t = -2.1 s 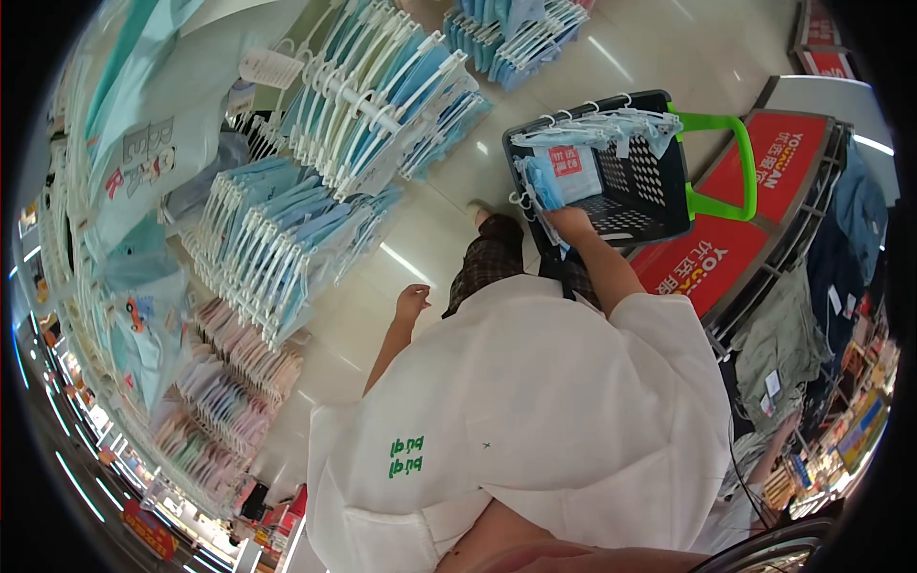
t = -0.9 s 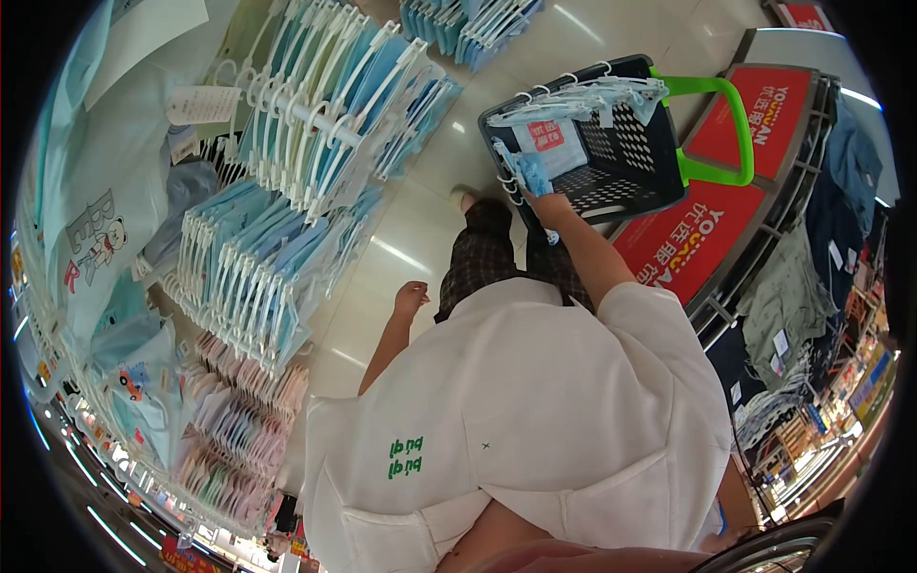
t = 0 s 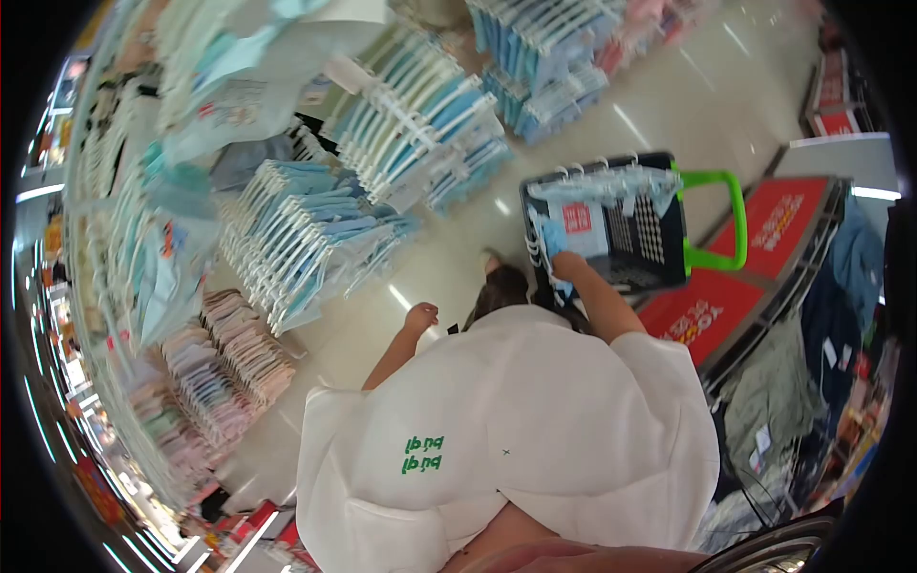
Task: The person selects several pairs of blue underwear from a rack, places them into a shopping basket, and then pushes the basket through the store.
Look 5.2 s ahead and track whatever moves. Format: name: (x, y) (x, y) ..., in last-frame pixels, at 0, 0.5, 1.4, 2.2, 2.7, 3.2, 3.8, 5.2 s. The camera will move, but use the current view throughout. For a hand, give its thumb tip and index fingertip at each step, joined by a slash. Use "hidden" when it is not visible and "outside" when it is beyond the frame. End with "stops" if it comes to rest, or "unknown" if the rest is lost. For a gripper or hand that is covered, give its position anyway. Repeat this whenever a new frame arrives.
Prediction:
light blue bear-print underwear on hanger: (251, 93) (251, 93) (251, 93) (243, 92) (242, 87) (242, 73) (254, 64) (371, 89)
left hand: (436, 309)/(437, 310) (468, 331)/(464, 334) (385, 255)/(382, 233) (241, 129)/(226, 116) (227, 142)/(226, 127) (193, 154)/(168, 142) (181, 146)/(163, 138) (257, 213)/(240, 195)
right hand: (555, 272)/(558, 268) (604, 291)/(607, 287) (547, 207)/(549, 220) (343, 66)/(351, 9) (343, 23)/(354, 15) (378, 24)/(359, 26) (381, 50)/(365, 35) outside

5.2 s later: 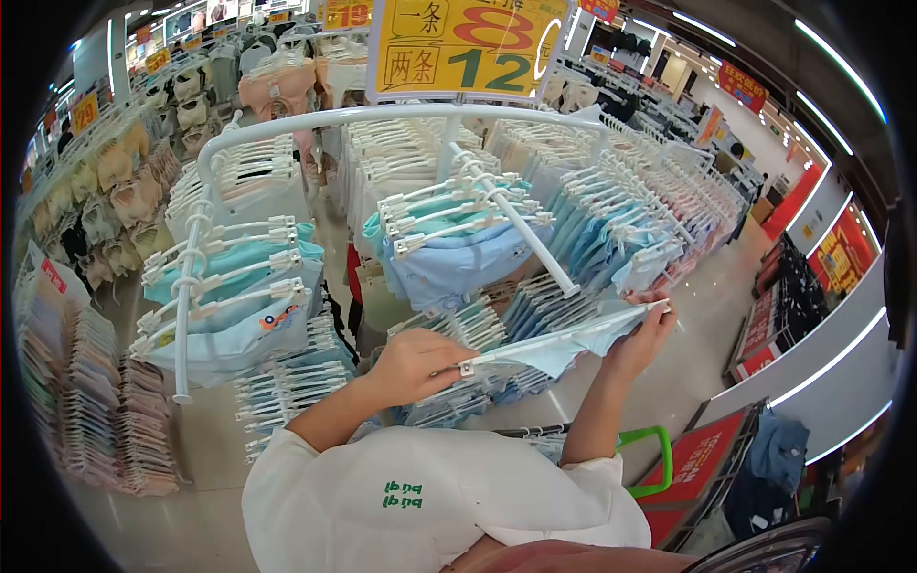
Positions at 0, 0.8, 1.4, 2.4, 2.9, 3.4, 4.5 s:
light blue bear-print underwear on hanger: (562, 345) (469, 499) (557, 489) (497, 483) (502, 492) stops
left hand: (462, 373)/(472, 357) (433, 460)/(441, 450) (403, 491)/(399, 486) (373, 566)/(368, 564) (391, 506)/(389, 502) (413, 486)/(413, 482) (336, 502)/(334, 501)
right hand: (660, 305)/(660, 294) (509, 532)/(508, 518) (567, 512)/(570, 501) (487, 503)/(486, 497) (528, 509)/(533, 511) (522, 546)/(524, 548) (491, 548)/(495, 552)

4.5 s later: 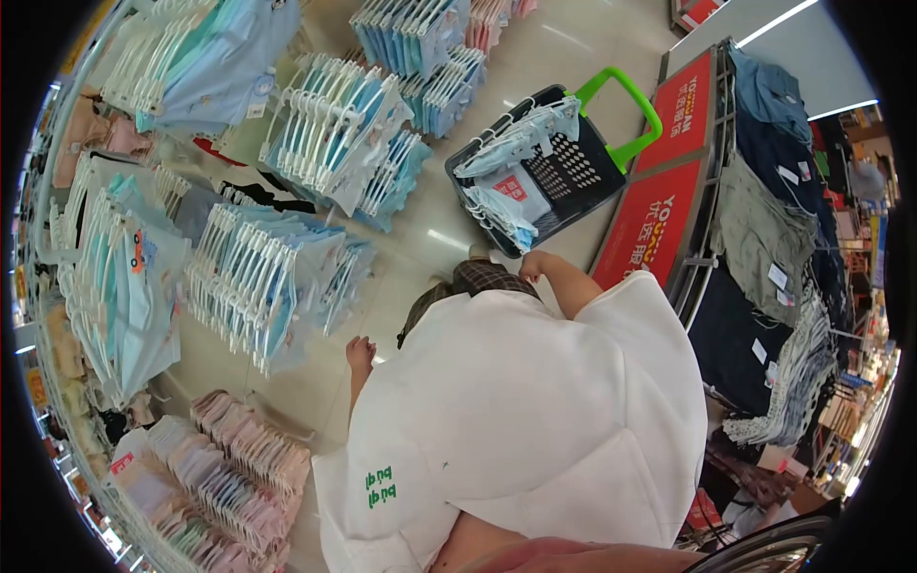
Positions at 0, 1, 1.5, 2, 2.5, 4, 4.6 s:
light blue cartoon-print underwear on hanger: (523, 142) (523, 142) (523, 142) (522, 143) (511, 151) (480, 188) (438, 164)
light blue cartoon-print underwear on hanger: hidden hidden hidden hidden hidden (533, 93) (512, 129)
left hand: (365, 337)/(363, 338) (443, 341)/(435, 330) (442, 282)/(442, 282) (411, 264)/(412, 266) (432, 226)/(433, 230) (461, 144)/(464, 151) (432, 143)/(436, 148)
right hand: (521, 279)/(529, 280) (585, 287)/(597, 288) (564, 242)/(565, 243) (515, 147)/(527, 133) (518, 147)/(524, 132) (507, 134)/(509, 131) (510, 143)/(511, 144)

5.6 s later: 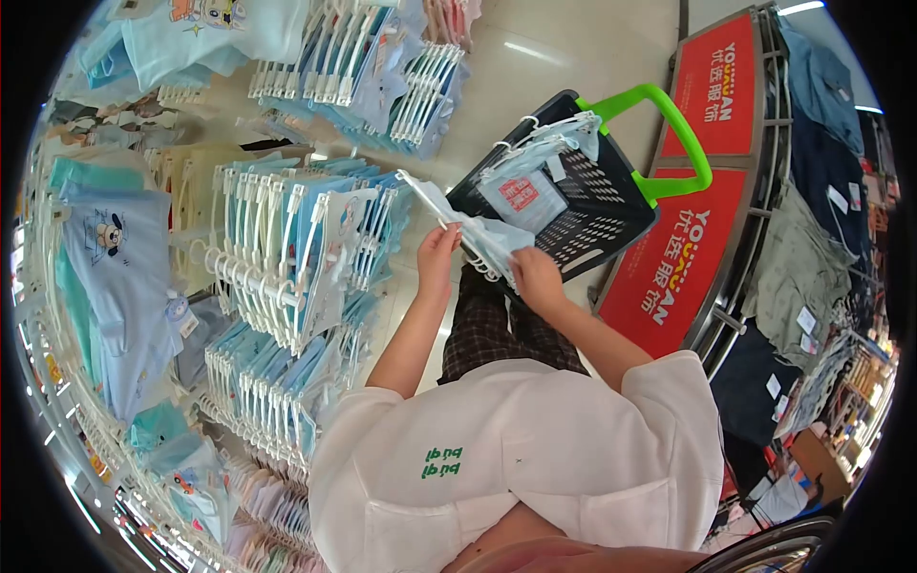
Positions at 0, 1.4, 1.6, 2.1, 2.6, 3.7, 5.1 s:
light blue cartoon-print underwear on hanger: (451, 223) (433, 244) (444, 238) (461, 216) (464, 235) (463, 273) (471, 448)
light blue cartoon-print underwear on hanger: (490, 236) (437, 230) (449, 225) (469, 205) (470, 227) (471, 264) (475, 461)
light blue cartoon-print underwear on hanger: (542, 152) (522, 179) (524, 169) (526, 162) (492, 194) (494, 254) (484, 445)
light blue cartoon-print underwear on hanger: hidden hidden hidden hidden (561, 129) (542, 135) (520, 383)
left hand: (450, 228)/(457, 227) (439, 255)/(446, 254) (437, 238)/(446, 237) (447, 214)/(459, 214) (438, 223)/(447, 222) (450, 285)/(457, 285) (456, 451)/(462, 444)
right hand: (513, 264)/(517, 258) (529, 174)/(530, 172) (541, 168)/(541, 168) (541, 166)/(540, 163) (523, 204)/(521, 196) (571, 124)/(564, 102) (575, 376)/(571, 368)

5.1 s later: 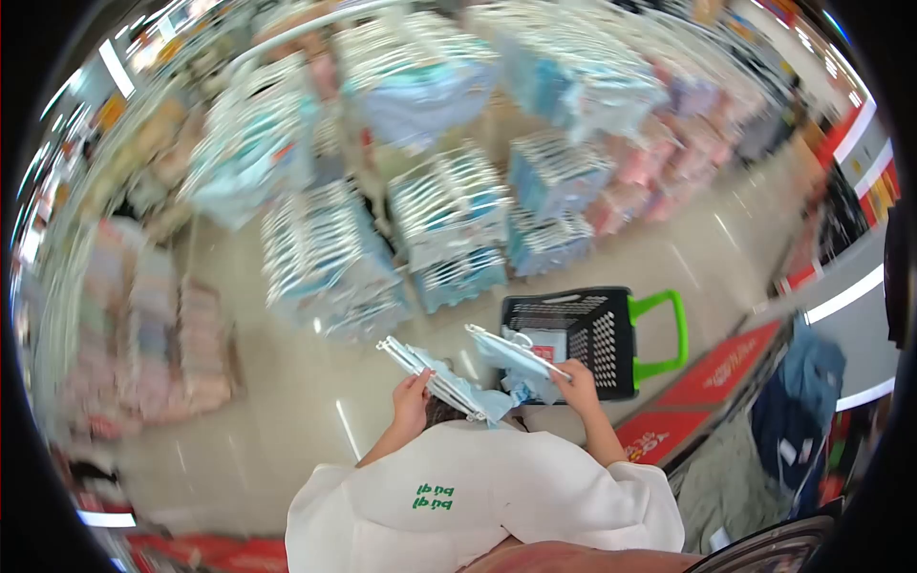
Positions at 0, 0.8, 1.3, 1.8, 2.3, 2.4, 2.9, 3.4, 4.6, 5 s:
light blue cartoon-print underwear on hanger: (434, 384) (231, 404) (223, 399) (231, 380) (232, 350) (235, 358) (227, 353) (236, 349) (222, 354) (224, 341)
light blue cartoon-print underwear on hanger: (441, 380) (253, 400) (245, 397) (254, 381) (252, 358) (255, 367) (246, 360) (256, 349) (244, 355) (248, 343)
light blue cartoon-print underwear on hanger: (454, 380) (263, 397) (255, 391) (267, 374) (256, 350) (258, 357) (254, 355) (277, 304) (238, 199) (239, 212)
light blue cartoon-print underwear on hanger: (516, 358) (289, 206) (257, 191) (252, 189) (254, 197) (254, 197) (254, 197) (254, 197) hidden hidden
left hand: (425, 373)/(431, 375) (224, 396)/(229, 396) (208, 396)/(214, 397) (216, 378)/(222, 377) (219, 352)/(225, 349) (224, 357)/(229, 354) (222, 352)/(227, 349) (225, 347)/(230, 347) (212, 352)/(213, 346) (220, 341)/(221, 334)
right hand: (554, 375)/(554, 369) (305, 189)/(310, 184) (257, 148)/(262, 142) (261, 137)/(255, 120) (268, 347)/(259, 336) (267, 351)/(265, 345) (264, 355)/(270, 351) (294, 298)/(291, 296) (266, 153)/(262, 144) (253, 320)/(241, 304)

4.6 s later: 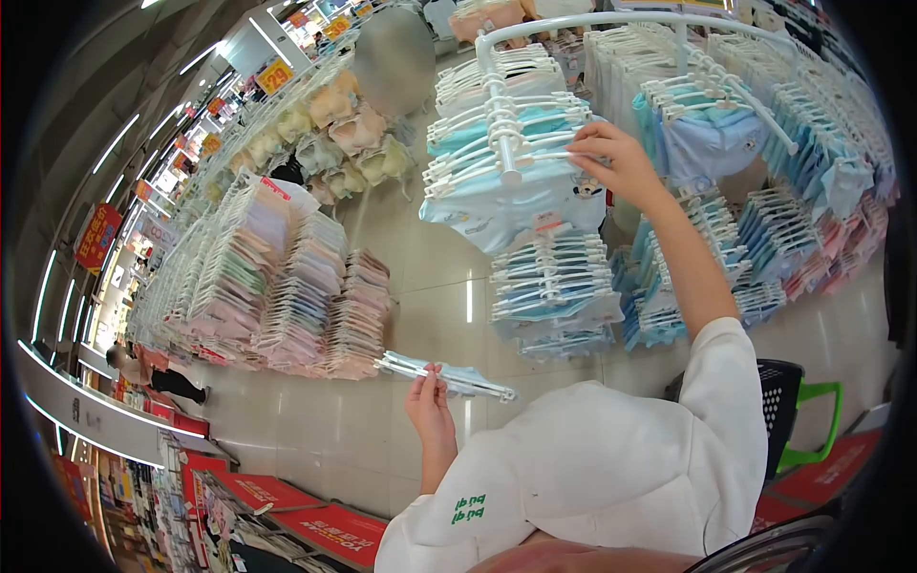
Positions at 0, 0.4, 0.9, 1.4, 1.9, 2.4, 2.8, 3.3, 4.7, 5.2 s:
light blue cartoon-print underwear on hanger: (444, 380) (455, 368) (485, 370) (497, 367) (484, 377) (484, 375) (488, 370) (511, 353) (539, 243) (516, 218)
light blue cartoon-print underwear on hanger: (454, 374) (465, 363) (495, 361) (528, 346) (552, 213) (514, 210) (517, 214) (517, 214) hidden hidden
left hand: (431, 375)/(431, 367) (451, 367)/(451, 357) (477, 372)/(481, 360) (481, 365)/(488, 357) (473, 375)/(478, 369) (476, 376)/(479, 367) (485, 374)/(485, 363) (509, 365)/(502, 345) (439, 236)/(442, 225) (437, 224)/(438, 218)
right hand: (581, 163)/(575, 150) (519, 361)/(506, 338) (534, 378)/(521, 366) (577, 352)/(566, 338) (623, 196)/(608, 184) (579, 166)/(565, 161) (590, 211)/(582, 195) (556, 364)/(548, 351) (615, 206)/(608, 191) (589, 180)/(581, 167)

